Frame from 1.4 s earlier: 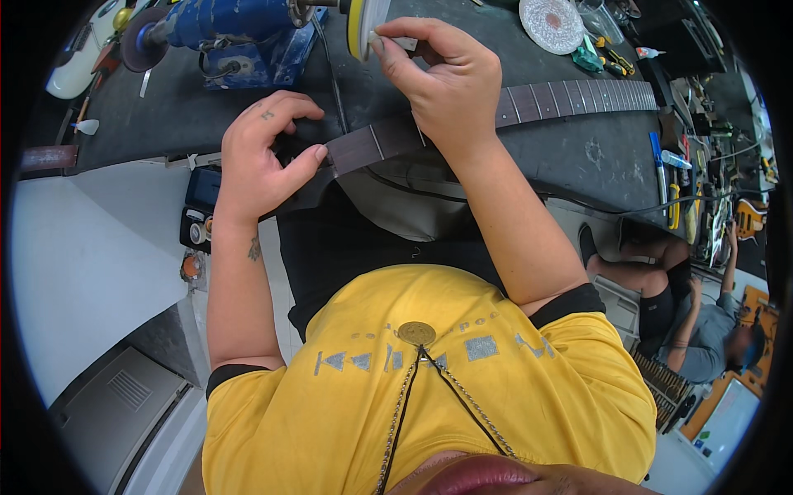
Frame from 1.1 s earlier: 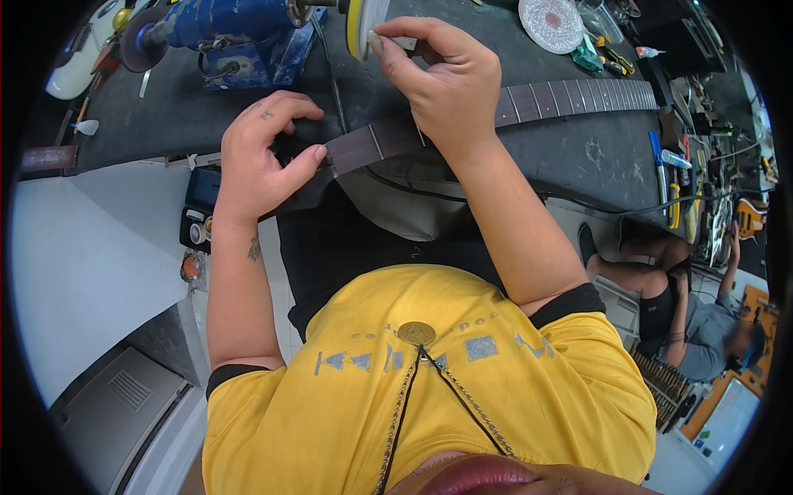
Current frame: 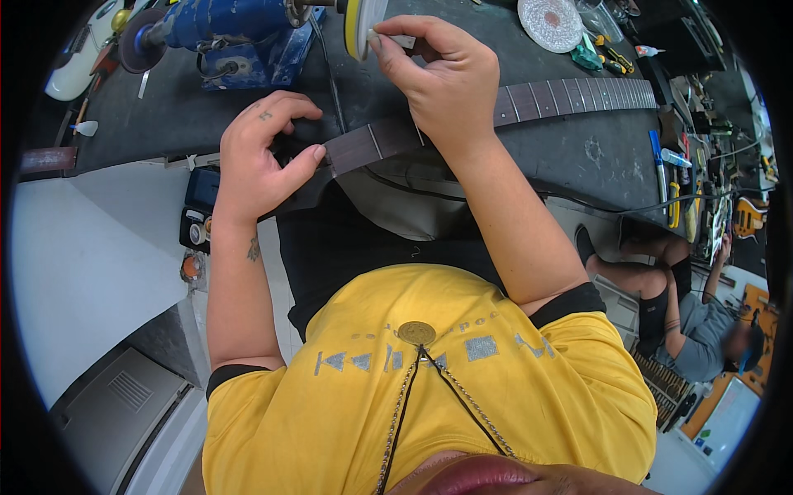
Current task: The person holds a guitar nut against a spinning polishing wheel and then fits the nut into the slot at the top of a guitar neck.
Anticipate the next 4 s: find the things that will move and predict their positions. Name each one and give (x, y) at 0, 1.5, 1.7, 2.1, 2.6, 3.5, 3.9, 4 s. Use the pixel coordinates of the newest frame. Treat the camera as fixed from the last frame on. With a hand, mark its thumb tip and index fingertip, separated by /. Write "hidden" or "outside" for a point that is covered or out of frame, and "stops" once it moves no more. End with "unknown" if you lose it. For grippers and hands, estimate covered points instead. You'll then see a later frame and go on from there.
small white guitar nut: (372, 35) (387, 161) (382, 176) (321, 155) (323, 159) stops
left hand: (314, 153)/(309, 116) (391, 194)/(387, 182) (384, 198)/(376, 183) (319, 172)/(304, 145) (325, 178)/(320, 156) stops
right hand: (379, 44)/(380, 32) (396, 177)/(398, 152) (383, 191)/(387, 170) (460, 91)/(476, 77) (444, 93)/(465, 80) (445, 100)/(462, 83) stops

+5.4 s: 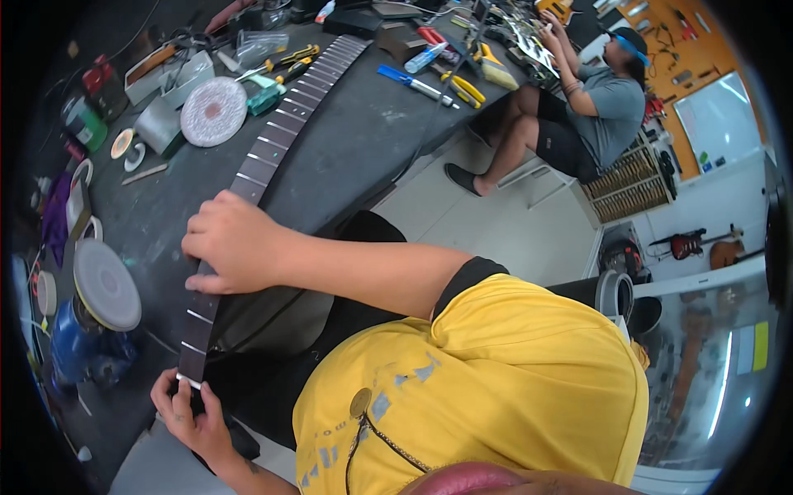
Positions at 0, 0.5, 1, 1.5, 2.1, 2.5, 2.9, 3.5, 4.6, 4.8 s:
small white guitar nut: (190, 381) (189, 379) (189, 380) (190, 379) (189, 379) (190, 382) (199, 370) (206, 371) (204, 372) (198, 370)
guitar neck with dark fretboard: (233, 213) (236, 208) (235, 209) (236, 209) (235, 209) (227, 223) (224, 237) stops
left hand: (197, 387)/(183, 379) (198, 386)/(184, 378) (196, 389)/(185, 380) (198, 385)/(188, 382) (197, 384)/(184, 379) (202, 388)/(185, 380) (214, 376)/(194, 371) (219, 379)/(197, 371) stops
right hand: (199, 285)/(201, 256) (197, 285)/(200, 256) (196, 286)/(200, 257) (197, 283)/(201, 254) (197, 283)/(201, 254) (200, 293)/(201, 259) (235, 300)/(212, 260) stops

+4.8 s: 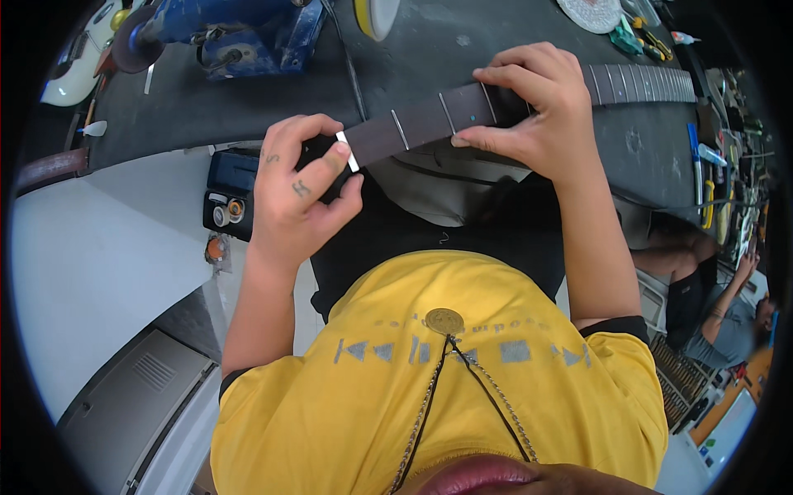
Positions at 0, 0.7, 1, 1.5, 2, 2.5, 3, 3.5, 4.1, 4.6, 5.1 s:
small white guitar nut: (347, 151) (341, 129) (337, 123) (338, 120) (331, 123) (326, 127) (331, 124) (331, 124) (326, 128) (312, 132) (391, 278)
guitar neck with dark fretboard: (548, 92) (531, 65) (531, 65) (545, 62) stops
left hand: (347, 177)/(351, 146) (345, 155)/(339, 130) (339, 141)/(335, 124) (342, 140)/(335, 120) (333, 143)/(328, 121) (331, 143)/(324, 124) (335, 139)/(328, 121) (337, 141)/(329, 122) (335, 145)/(326, 127) (317, 149)/(296, 116) (373, 318)/(344, 228)
right hand: (465, 136)/(490, 77) (458, 119)/(488, 64) (455, 115)/(483, 61) (451, 216)/(455, 207) (431, 264)/(428, 263) (415, 262)/(415, 268) (421, 263)/(424, 261) (424, 263)/(428, 257) (427, 268)/(424, 263) (434, 244)/(432, 235) (460, 272)/(457, 264)

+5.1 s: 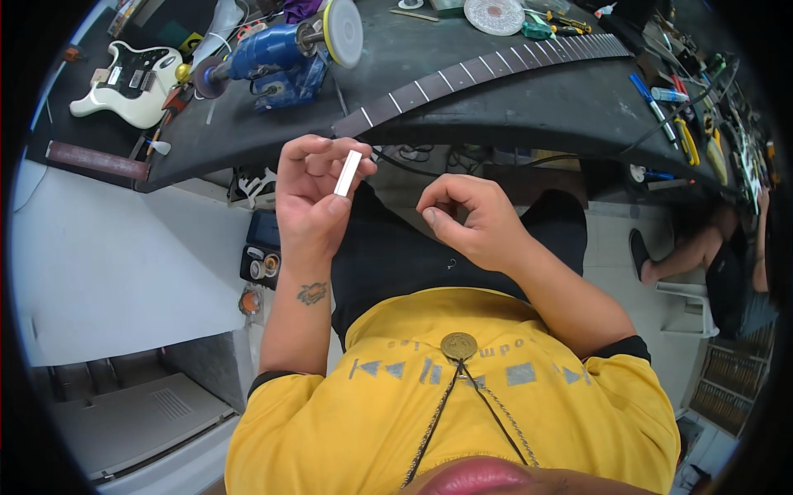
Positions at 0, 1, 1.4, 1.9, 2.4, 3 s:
small white guitar nut: (348, 173) (344, 192) (375, 209) (383, 205) (382, 202) (390, 197)
left hand: (336, 204)/(319, 138) (334, 211)/(331, 185) (371, 217)/(365, 195) (370, 219)/(374, 200) (364, 204)/(381, 205) (374, 197)/(390, 201)
right hand: (428, 216)/(425, 210) (446, 239)/(425, 228) (382, 225)/(372, 198) (383, 219)/(381, 201) (381, 221)/(385, 204) (388, 198)/(387, 193)

